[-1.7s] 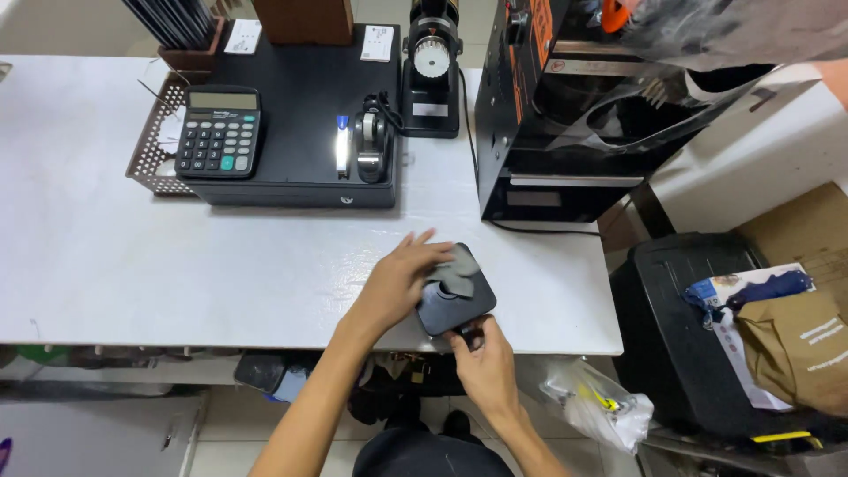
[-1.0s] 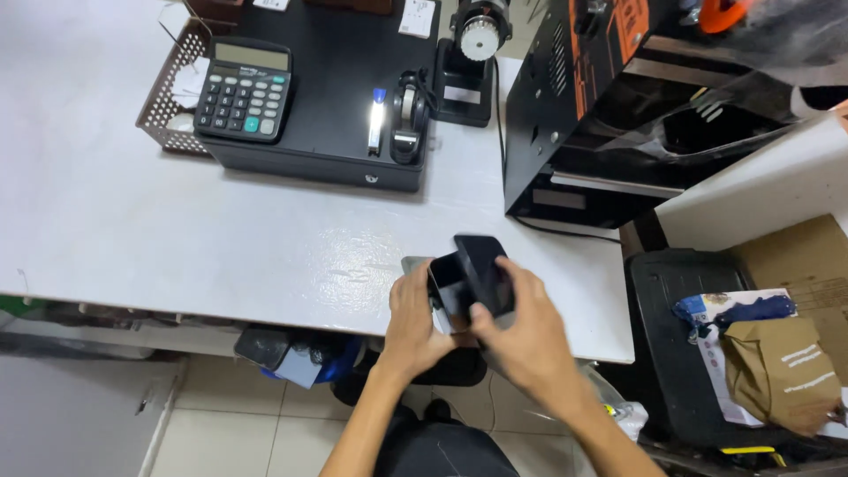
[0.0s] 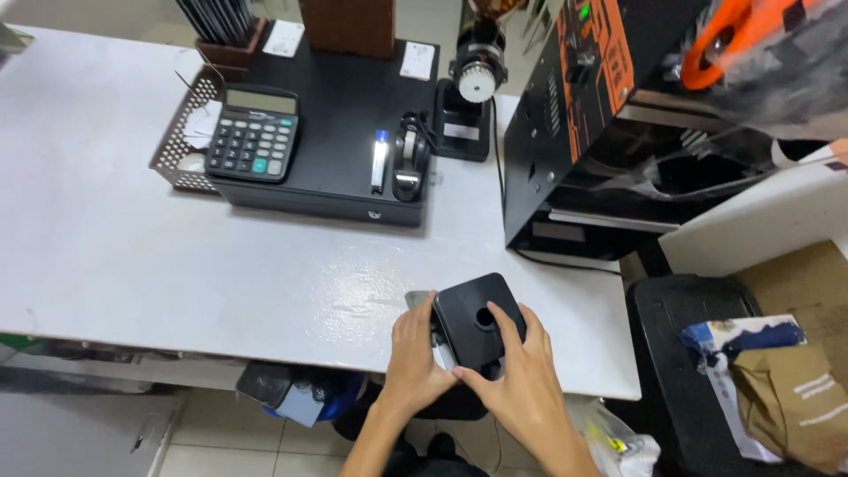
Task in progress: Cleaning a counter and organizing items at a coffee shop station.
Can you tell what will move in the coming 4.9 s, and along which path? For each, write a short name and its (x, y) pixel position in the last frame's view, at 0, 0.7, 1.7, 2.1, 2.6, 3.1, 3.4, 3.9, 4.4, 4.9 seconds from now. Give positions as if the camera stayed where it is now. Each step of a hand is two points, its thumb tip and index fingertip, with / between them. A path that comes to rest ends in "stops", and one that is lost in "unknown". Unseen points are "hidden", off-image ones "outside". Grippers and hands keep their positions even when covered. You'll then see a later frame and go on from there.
grey cleaning cloth: (419, 301) (414, 304) (576, 328) (483, 323) (317, 281) (323, 285) (318, 285) (322, 281) stops
black square grounds container: (470, 331) (467, 338) outside (530, 401) (445, 311) (453, 314) stops
black square lid with hole: (482, 318) (473, 327) outside (563, 403) (453, 300) stops
coffee grinder with amber hopper: (477, 70) (477, 70) (477, 70) (477, 70) (477, 70) (473, 86) (470, 87) (471, 102) (469, 89) (469, 89)
left hand: (468, 367)/(428, 292) (461, 374)/(428, 302) (573, 341)/(582, 321) (483, 378)/(496, 345) (318, 310)/(315, 274) (329, 315)/(323, 279) (327, 312)/(322, 279) stops
right hand: (458, 374)/(495, 298) (432, 357)/(477, 290) outside (592, 412)/(584, 389) (437, 330)/(476, 254) (452, 66)/(481, 53) (451, 68)/(468, 60) (455, 86)/(474, 80) (431, 144)/(475, 101) (488, 354)/(499, 338)

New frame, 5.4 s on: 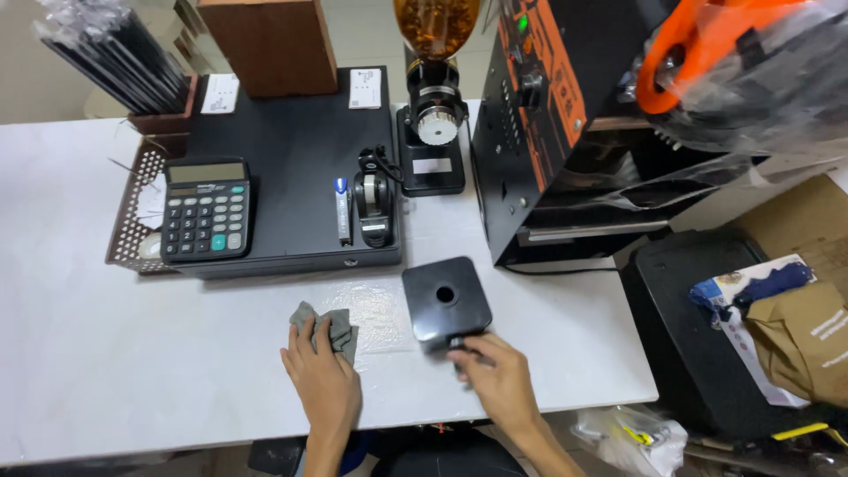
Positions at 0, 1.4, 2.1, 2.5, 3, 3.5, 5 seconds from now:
grey cleaning cloth: (326, 333) (320, 331) (318, 325) (320, 328) (302, 320) stops
black square grounds container: (447, 310) (441, 172) (440, 168) (438, 168) (430, 166) (422, 171) (422, 171)
black square lid with hole: (445, 295) (439, 162) (439, 158) (438, 158) (430, 155) hidden (427, 165)
left hand: (334, 356)/(325, 320) (330, 356)/(321, 322) (330, 351)/(319, 316) (331, 352)/(319, 319) (359, 251)/(362, 224) (387, 61)/(400, 78) (401, 84)/(411, 91)
right hand: (453, 358)/(453, 347) (432, 185)/(437, 181) (416, 181)/(467, 157) (417, 180)/(469, 158) (426, 159)/(478, 113) (403, 137)/(466, 100) (471, 296)/(479, 267)

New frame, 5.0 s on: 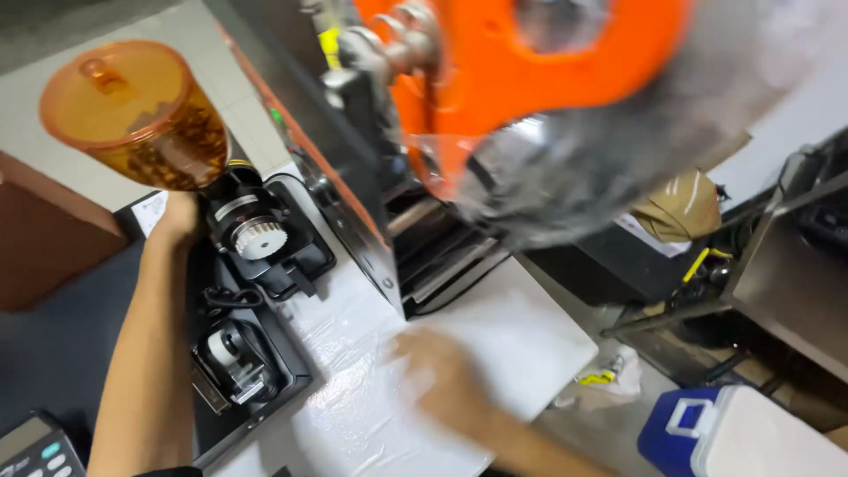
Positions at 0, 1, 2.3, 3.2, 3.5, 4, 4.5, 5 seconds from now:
black power cord with plug: (461, 289) (500, 291) (557, 288) (468, 257) (439, 260) (443, 269) (448, 271) (450, 277)
white power strip: hidden hidden (491, 262) (434, 308) (427, 307) (439, 303) (446, 301) (451, 304)
left hand: (199, 164)/(217, 163) (373, 396)/(344, 380) (562, 278)/(573, 269) (432, 321)/(427, 314) (425, 308)/(418, 300) (423, 295)/(415, 288) (431, 294)/(423, 286) (430, 301)/(431, 292)
right hand: (409, 366)/(400, 331) (567, 314)/(562, 306) (559, 318)/(558, 323) (465, 256)/(461, 255) (442, 259)/(438, 258) (442, 268)/(439, 266) (448, 270)/(445, 268) (453, 280)/(447, 277)

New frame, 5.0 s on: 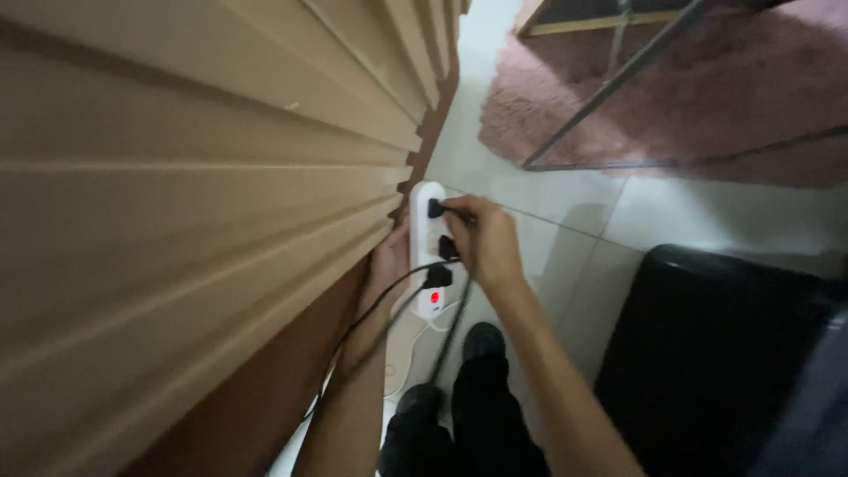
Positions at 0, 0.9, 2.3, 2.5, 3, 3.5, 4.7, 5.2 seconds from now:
black power cord with plug: (448, 209) (326, 455) stops
white power strip: (428, 249) outside hidden hidden hidden hidden hidden hidden
left hand: (403, 217)/(424, 201) outside unknown
right hand: (452, 218)/(450, 205) outside unknown

